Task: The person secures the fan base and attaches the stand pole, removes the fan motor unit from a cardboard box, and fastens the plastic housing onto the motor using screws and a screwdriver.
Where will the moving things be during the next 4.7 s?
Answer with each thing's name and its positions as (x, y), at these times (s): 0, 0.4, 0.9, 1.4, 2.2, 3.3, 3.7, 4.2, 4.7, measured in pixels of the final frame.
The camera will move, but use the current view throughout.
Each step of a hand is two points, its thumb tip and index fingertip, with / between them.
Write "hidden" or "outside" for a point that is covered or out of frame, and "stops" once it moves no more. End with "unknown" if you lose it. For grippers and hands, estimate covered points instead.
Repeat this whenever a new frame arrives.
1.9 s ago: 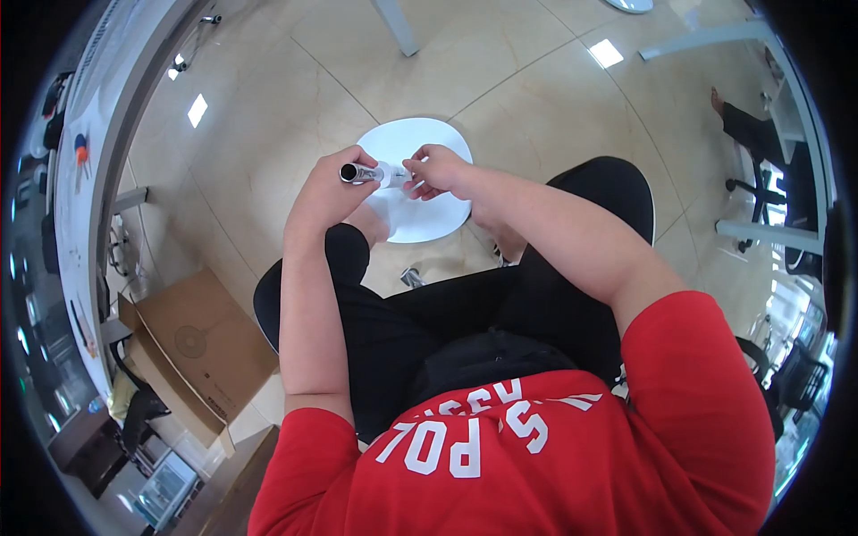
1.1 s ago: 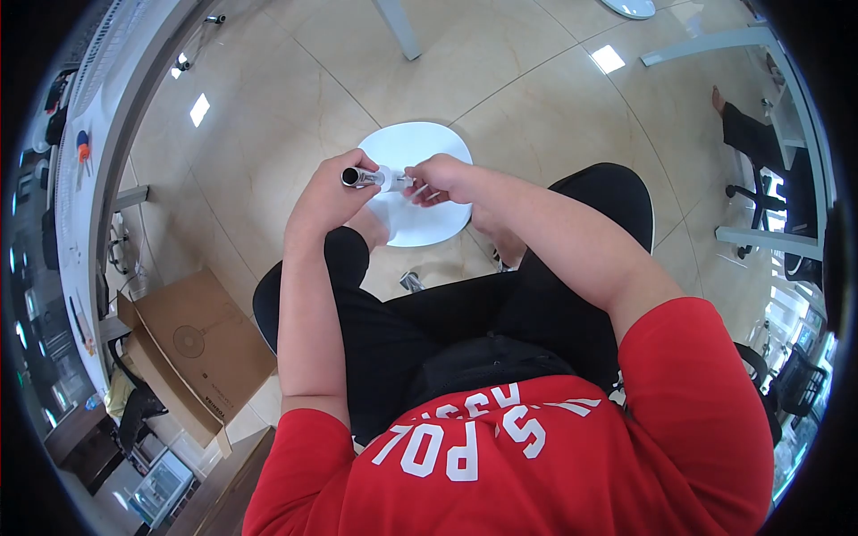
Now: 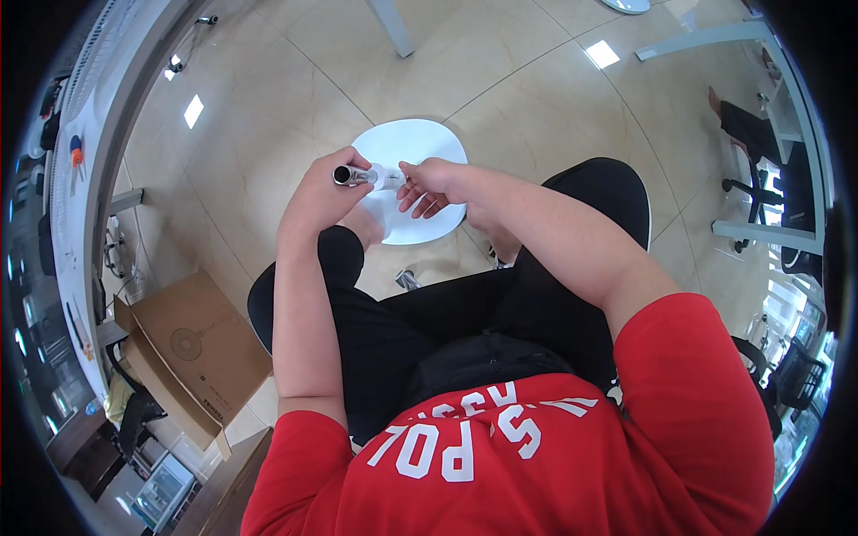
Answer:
right hand: (400, 170)/(402, 196) (394, 166)/(401, 173) (400, 165)/(398, 178) (398, 170)/(400, 190) (397, 170)/(401, 191) (397, 171)/(400, 183) stops

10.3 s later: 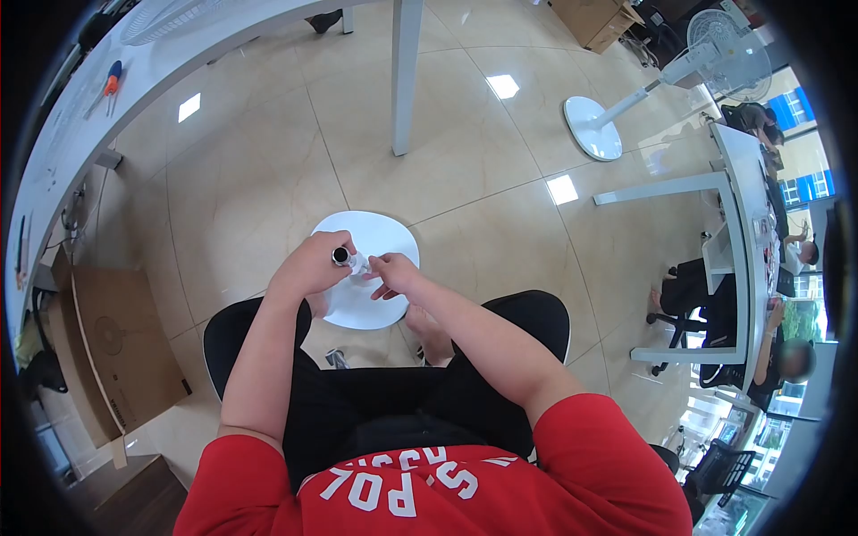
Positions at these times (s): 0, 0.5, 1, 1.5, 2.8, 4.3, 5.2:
left hand: (347, 270)/(346, 254) (348, 269)/(347, 253) (347, 270)/(347, 253) (346, 271)/(347, 254) (344, 274)/(340, 255) (340, 275)/(332, 266) (264, 296)/(258, 258)
right hand: (368, 260)/(370, 270) (364, 269)/(371, 262) (366, 261)/(367, 269) (366, 258)/(367, 274) (361, 266)/(364, 269) (363, 266)/(362, 275) (319, 291)/(315, 299)

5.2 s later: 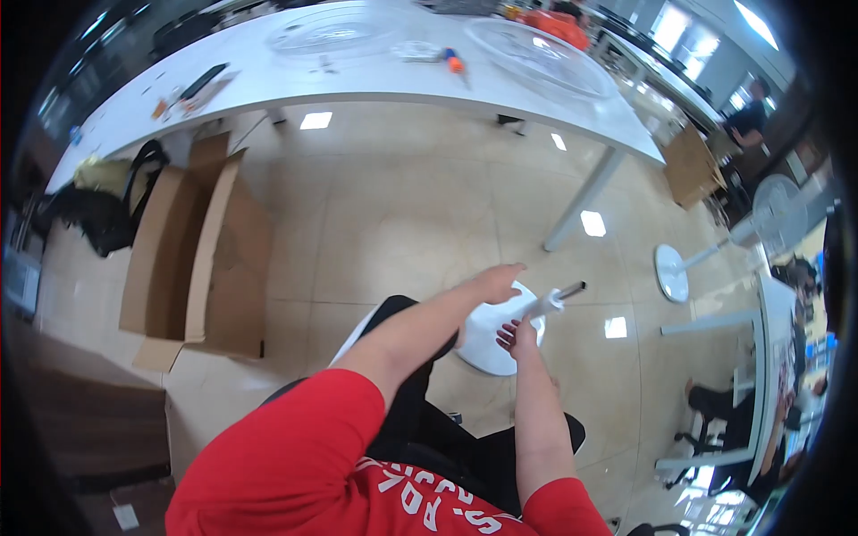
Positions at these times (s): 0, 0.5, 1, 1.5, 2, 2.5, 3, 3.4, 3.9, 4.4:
white fan motor unit: hidden hidden (227, 270) (245, 267) (239, 269) (167, 250) (178, 303) (298, 314) (282, 229) (265, 171)
left hand: (515, 292)/(519, 265) (188, 245)/(188, 242) (224, 291)/(220, 293) (252, 290)/(238, 280) (245, 288)/(238, 287) (168, 276)/(171, 280) (163, 370)/(170, 343) (250, 361)/(267, 335) (240, 268)/(260, 241) (267, 195)/(284, 157)
right hand: (527, 312)/(510, 319) (224, 276)/(235, 269) (186, 317)/(205, 278) (192, 313)/(210, 282) (189, 311)/(209, 282) (184, 303)/(212, 279) (280, 231)/(297, 220) (403, 281)/(384, 278) (387, 212)/(384, 198) (340, 176)/(351, 154)

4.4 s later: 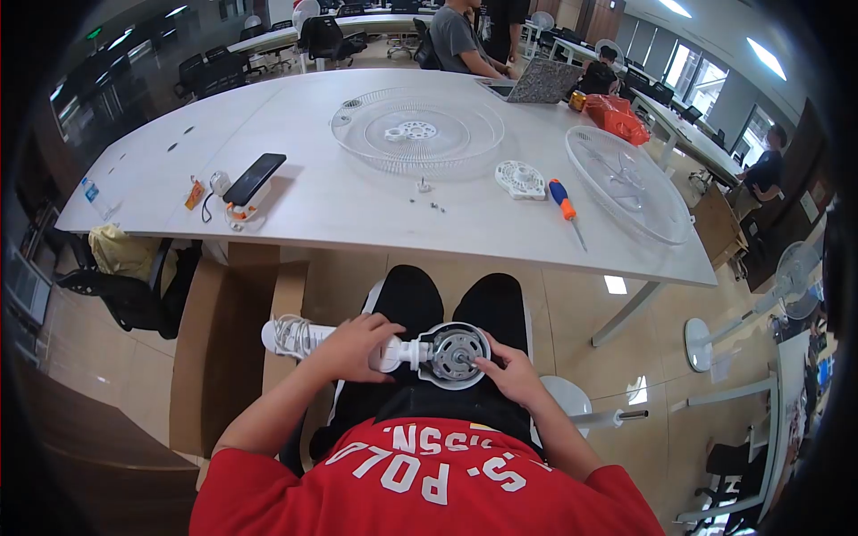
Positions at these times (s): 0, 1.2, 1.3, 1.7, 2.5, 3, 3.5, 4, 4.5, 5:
white fan motor unit: (382, 352) (379, 345) (379, 345) (379, 345) (380, 342) stops
orange and blue screwdriver: (567, 209) (567, 209) (564, 188) (538, 166) (520, 192) (459, 295) (455, 292) (468, 299) (479, 324) (476, 324)
round white slotted motor cover: (520, 180) (520, 180) (520, 180) (517, 179) (500, 204) (441, 312) (438, 307) (444, 321) stops
left hand: (385, 376)/(400, 332) (437, 211)/(437, 199) (440, 209)/(440, 200) (444, 207)/(446, 195) (429, 368)/(425, 305) (431, 354)/(417, 284) (423, 341)/(413, 284) (417, 345)/(417, 299) (409, 350)/(410, 305) (418, 355)/(409, 299)
right hand: (474, 365)/(477, 332) (520, 182)/(530, 176) (551, 182)/(564, 180) (533, 172)/(550, 165) (498, 202)/(517, 199) (435, 305)/(462, 294) (427, 305)/(457, 290) (447, 308)/(461, 294) (455, 345)/(453, 311) (452, 335)/(454, 310)

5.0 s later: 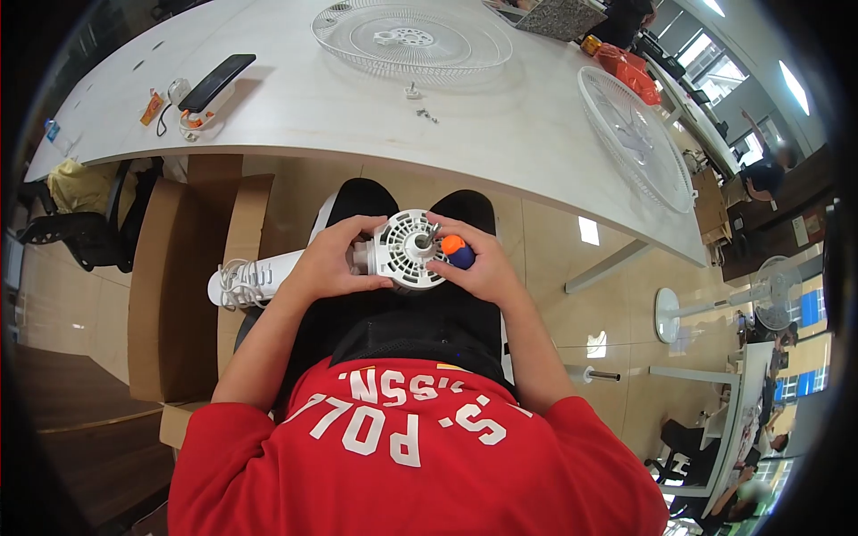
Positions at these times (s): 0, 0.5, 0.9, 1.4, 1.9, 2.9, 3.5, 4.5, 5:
orange and blue screwdriver: (461, 256) (463, 257) (468, 255) (536, 138) (501, 125) (499, 215) (498, 221) (487, 224) (484, 230)
round white slotted motor cover: (414, 249) (416, 251) (419, 256) (428, 251) (425, 251) (429, 260) stops
small metal screw: (434, 121) (434, 121) (434, 121) (434, 121) (436, 120) (430, 232) (434, 240) (419, 241) (423, 238)
left hand: (388, 287)/(382, 219) (392, 285)/(386, 224) (423, 287)/(427, 217) (435, 276)/(440, 214) (434, 275)/(437, 218) (426, 289)/(431, 212) (418, 300)/(427, 211) (417, 302)/(430, 221) (413, 279)/(422, 237)
right hand: (431, 267)/(435, 236) (436, 272)/(438, 243) (446, 264)/(441, 244) (574, 125)/(540, 131) (524, 112)/(507, 125) (525, 191)/(507, 199) (527, 199)/(508, 205) (506, 207)/(502, 210) (498, 221)/(498, 216)

